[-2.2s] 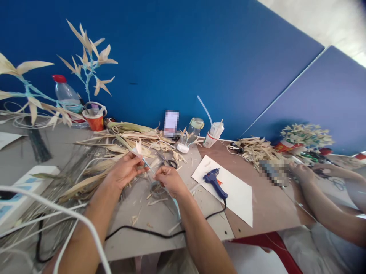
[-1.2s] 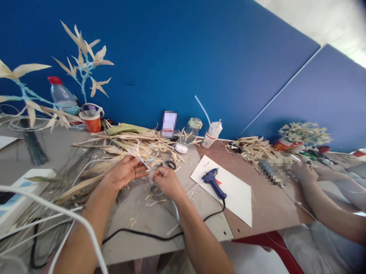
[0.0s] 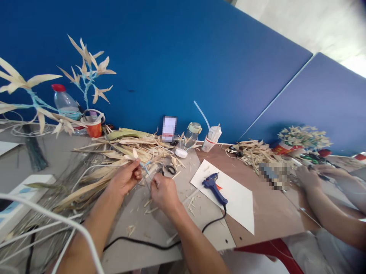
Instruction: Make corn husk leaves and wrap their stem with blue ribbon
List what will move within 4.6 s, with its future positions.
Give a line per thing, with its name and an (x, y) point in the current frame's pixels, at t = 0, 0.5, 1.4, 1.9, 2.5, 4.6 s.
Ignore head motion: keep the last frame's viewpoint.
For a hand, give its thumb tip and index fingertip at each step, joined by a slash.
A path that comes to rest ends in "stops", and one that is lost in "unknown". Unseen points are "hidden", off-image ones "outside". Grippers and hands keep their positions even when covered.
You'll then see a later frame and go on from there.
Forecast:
corn husk leaf branch with blue-wrapped stem: (142, 164) (143, 165) (150, 162) (155, 164) (161, 166) (158, 167)
light blue ribbon: (149, 181) (149, 181) (159, 198) (161, 198) (164, 197) (162, 195)
blue hot glue gun: (213, 186) (213, 186) (213, 186) (213, 186) (212, 184) (171, 177)
right hand: (153, 182)/(151, 186) (153, 183)/(152, 186) (154, 180)/(155, 184) (190, 171)/(187, 165) (216, 190)/(215, 188) (172, 187)/(171, 187)

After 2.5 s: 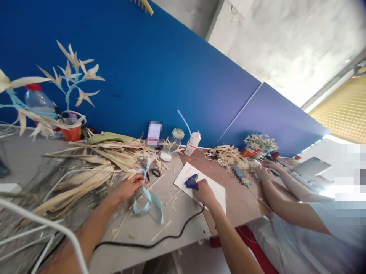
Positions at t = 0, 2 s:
blue hot glue gun: (193, 183) (156, 177)
right hand: (196, 189)/(196, 187) (157, 188)/(156, 188)

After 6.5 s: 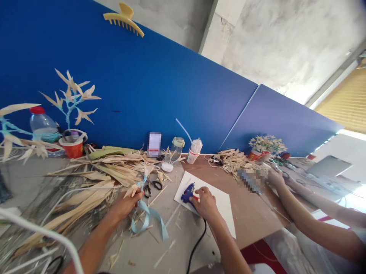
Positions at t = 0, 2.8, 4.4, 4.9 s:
right hand: (193, 196)/(194, 193) (168, 173)/(167, 167) (170, 171)/(170, 174) (149, 185)/(153, 185)

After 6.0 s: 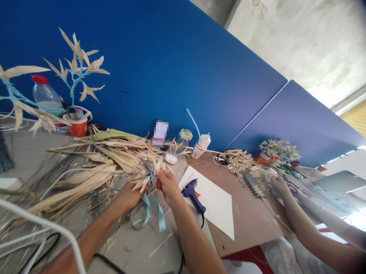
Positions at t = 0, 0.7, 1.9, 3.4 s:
corn husk leaf branch with blue-wrapped stem: (150, 176) (150, 173) (150, 174) (139, 167)
left hand: (150, 187)/(147, 192) (152, 185)/(149, 190) (151, 185)/(148, 190) (143, 175)/(140, 180)
right hand: (156, 169)/(159, 177) (165, 164)/(151, 173) (156, 172)/(156, 175) (141, 190)/(143, 180)

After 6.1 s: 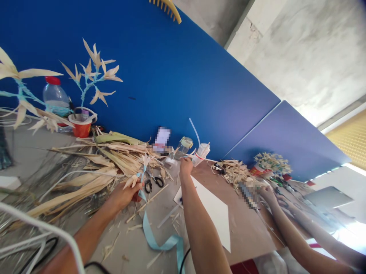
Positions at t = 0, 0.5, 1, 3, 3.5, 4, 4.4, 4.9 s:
light blue ribbon: (152, 236) (150, 242) hidden (145, 241) stops
small corn husk leaf sprig: (178, 155) (158, 177) (157, 178) (157, 180) (158, 180) (160, 180) stops
right hand: (182, 158)/(178, 159) (148, 188)/(149, 188) (147, 190)/(148, 190) stops

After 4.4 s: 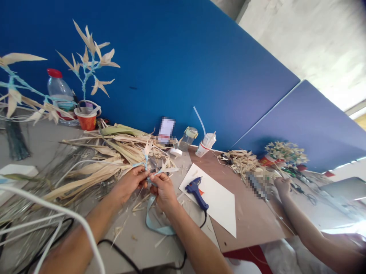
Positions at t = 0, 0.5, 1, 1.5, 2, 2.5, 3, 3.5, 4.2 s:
corn husk leaf branch with blue-wrapped stem: (145, 164) (144, 163) (145, 163) (143, 163) (136, 159) (137, 160) (142, 160) (141, 161) (137, 160)
light blue ribbon: (151, 223) (150, 224) (152, 219) (152, 218) (152, 216) (155, 220) (155, 228) (155, 228) (154, 223)
blue hot glue gun: (196, 190) (196, 190) (196, 190) (196, 190) (196, 190) (196, 190) (194, 186) (204, 182) (167, 179)
small corn husk leaf sprig: (164, 168) (164, 169) (166, 168) (165, 169) (158, 164) (158, 166) (162, 168) (162, 169) (158, 160)
left hand: (153, 172)/(149, 176) (152, 171)/(148, 177) (153, 178)/(149, 174) (153, 175)/(147, 172) (146, 170)/(142, 168) (148, 172)/(143, 169) (152, 174)/(145, 170) (151, 174)/(144, 170) (149, 172)/(142, 169)
right hand: (151, 176)/(155, 179) (151, 176)/(153, 180) (152, 175)/(154, 178) (151, 177)/(152, 179) (153, 175)/(151, 173) (193, 182)/(190, 178) (194, 195)/(198, 191) (205, 188)/(202, 186) (168, 188)/(160, 187)

